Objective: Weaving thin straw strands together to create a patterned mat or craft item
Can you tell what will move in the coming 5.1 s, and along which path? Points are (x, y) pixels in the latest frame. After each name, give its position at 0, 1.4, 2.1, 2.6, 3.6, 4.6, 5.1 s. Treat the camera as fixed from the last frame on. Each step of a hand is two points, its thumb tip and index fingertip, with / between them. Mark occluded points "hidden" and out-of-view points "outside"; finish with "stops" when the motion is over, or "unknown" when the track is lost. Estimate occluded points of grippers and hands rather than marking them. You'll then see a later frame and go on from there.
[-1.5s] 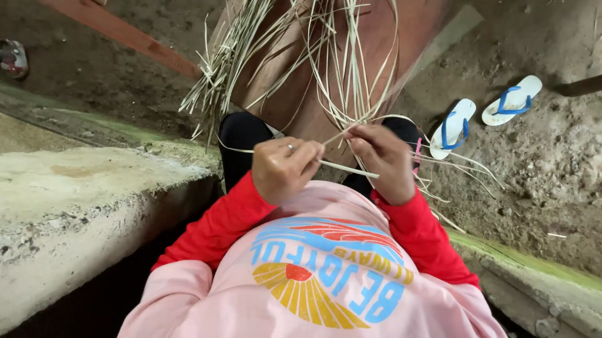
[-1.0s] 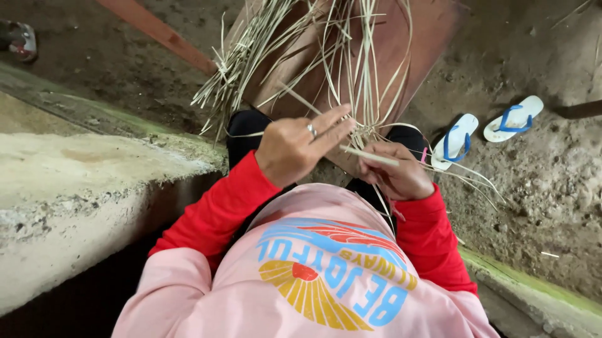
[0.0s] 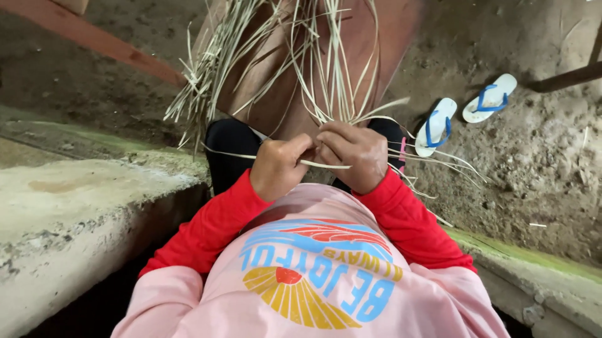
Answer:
partly woven bunch of straw strands: (343, 130) (339, 125) (349, 125) (347, 126) (330, 131) stops
left hand: (311, 153)/(308, 155) (293, 126)/(288, 125) (329, 116)/(332, 120) (352, 106)/(326, 115) (340, 120)/(335, 115) (326, 128)/(322, 127) (319, 135)/(316, 134)
right hand: (323, 142)/(324, 143) (421, 118)/(423, 116) (381, 134)/(376, 124) (372, 128)/(370, 131) (327, 151)/(326, 149) (335, 122)/(336, 118) (348, 118)/(347, 114)

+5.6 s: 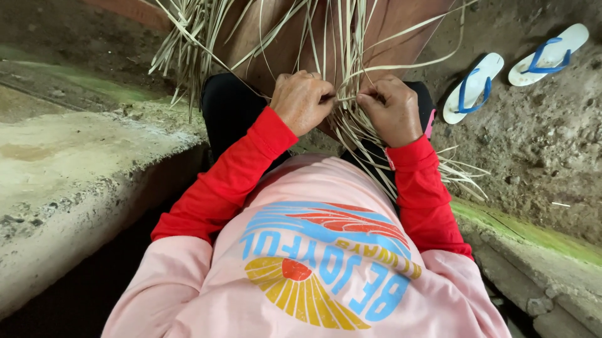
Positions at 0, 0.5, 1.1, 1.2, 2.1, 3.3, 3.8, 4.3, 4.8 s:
left hand: (332, 103)/(329, 101) (332, 102)/(325, 104) (334, 101)/(327, 103) (332, 102)/(325, 104) (334, 102)/(326, 104) (334, 105)/(330, 106) (330, 108)/(331, 105) (327, 110)/(329, 105) (321, 111)/(320, 107)
right hand: (357, 97)/(360, 94) (360, 94)/(361, 89) (359, 96)/(360, 92) (354, 93)/(360, 82) (364, 103)/(358, 100) (341, 100)/(341, 95) (342, 98)/(341, 93) (342, 100)/(344, 96) (347, 97)/(353, 93)

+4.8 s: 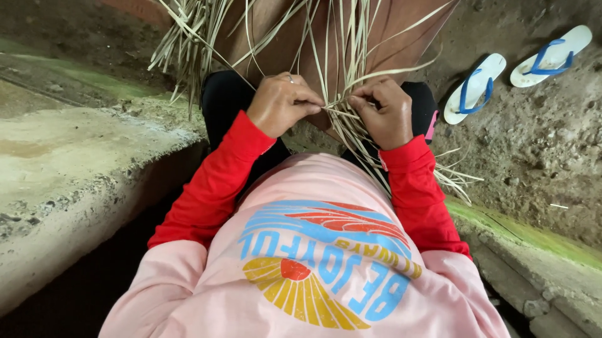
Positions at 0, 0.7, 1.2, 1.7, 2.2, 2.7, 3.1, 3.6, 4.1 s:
right hand: (349, 96)/(355, 92) (343, 104)/(347, 99) (363, 105)/(366, 95) (348, 107)/(348, 96) (349, 102)/(353, 99) (344, 97)/(343, 92) (343, 95)/(342, 92) (346, 97)/(343, 94) (348, 97)/(343, 93)

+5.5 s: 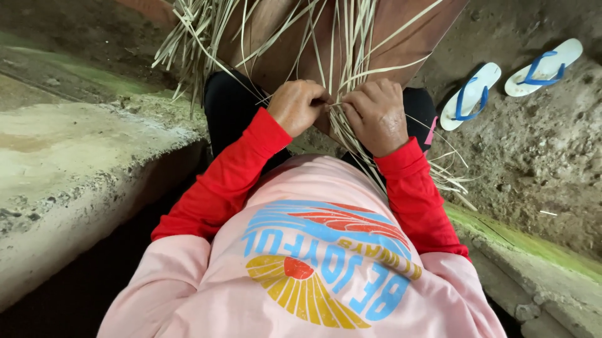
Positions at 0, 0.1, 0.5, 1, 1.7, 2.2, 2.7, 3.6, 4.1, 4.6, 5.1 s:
partly woven bunch of straw strands: (340, 103) (338, 103) (342, 103) (344, 101) (347, 98) (347, 97) (349, 96) (352, 94) stops
left hand: (329, 107)/(327, 104) (329, 107)/(327, 103) (331, 107)/(330, 103) (330, 109)/(334, 108) (331, 100)/(331, 102) (325, 100)/(327, 101) (327, 93)/(329, 103) (335, 90)/(330, 87) (348, 96)/(338, 107) (336, 102)/(336, 99) (346, 101)/(347, 92)
right hand: (343, 102)/(344, 101) (342, 102)/(344, 102) (338, 116)/(341, 119) (342, 110)/(341, 108) (357, 109)/(350, 95) (346, 102)/(342, 98) (348, 96)/(347, 96) (339, 108)/(345, 113) (350, 100)/(358, 113) (356, 94)/(355, 96) (357, 94)/(361, 97)

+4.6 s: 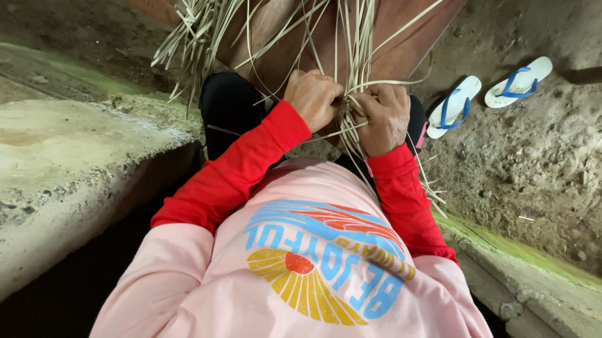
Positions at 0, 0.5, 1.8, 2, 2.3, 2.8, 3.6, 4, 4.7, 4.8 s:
partly woven bunch of straw strands: (350, 100) (352, 98) (356, 103) (355, 103) (354, 106) (354, 107) (355, 109) (355, 102) (353, 111) (353, 108)
left hand: (333, 105)/(333, 103) (342, 105)/(344, 96) (342, 103)/(341, 100) stops
right hand: (354, 98)/(353, 100) (354, 98)/(358, 101) (376, 100)/(376, 97) (371, 105)/(374, 104) (366, 105)/(364, 102) (359, 119)/(361, 124) (353, 117)/(362, 109) (366, 102)/(370, 101) (348, 109)/(356, 125) (347, 110)/(358, 125)

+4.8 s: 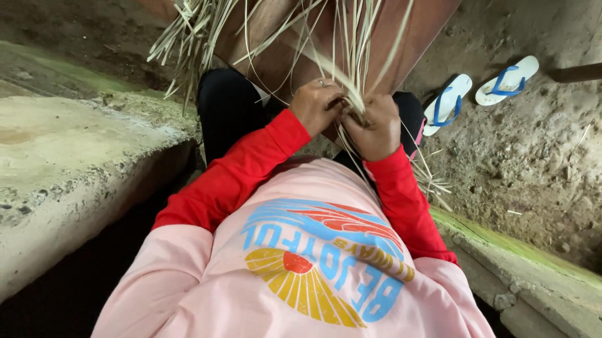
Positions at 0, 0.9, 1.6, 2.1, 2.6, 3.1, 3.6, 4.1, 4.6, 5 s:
left hand: (341, 103)/(342, 99) (348, 105)/(347, 97) (345, 105)/(342, 97) (347, 103)/(345, 100) (350, 107)/(342, 103) (347, 109)/(346, 101) (346, 104)/(345, 101) (342, 110)/(345, 103) (348, 111)/(344, 106) (346, 114)/(350, 104)
right hand: (345, 105)/(357, 120) (349, 109)/(351, 107) (365, 102)/(371, 98) (352, 97)/(370, 97) (353, 107)/(371, 114) (359, 105)/(370, 93) (356, 113)/(373, 124) (360, 108)/(368, 95) (352, 100)/(354, 90) (355, 117)/(362, 106)

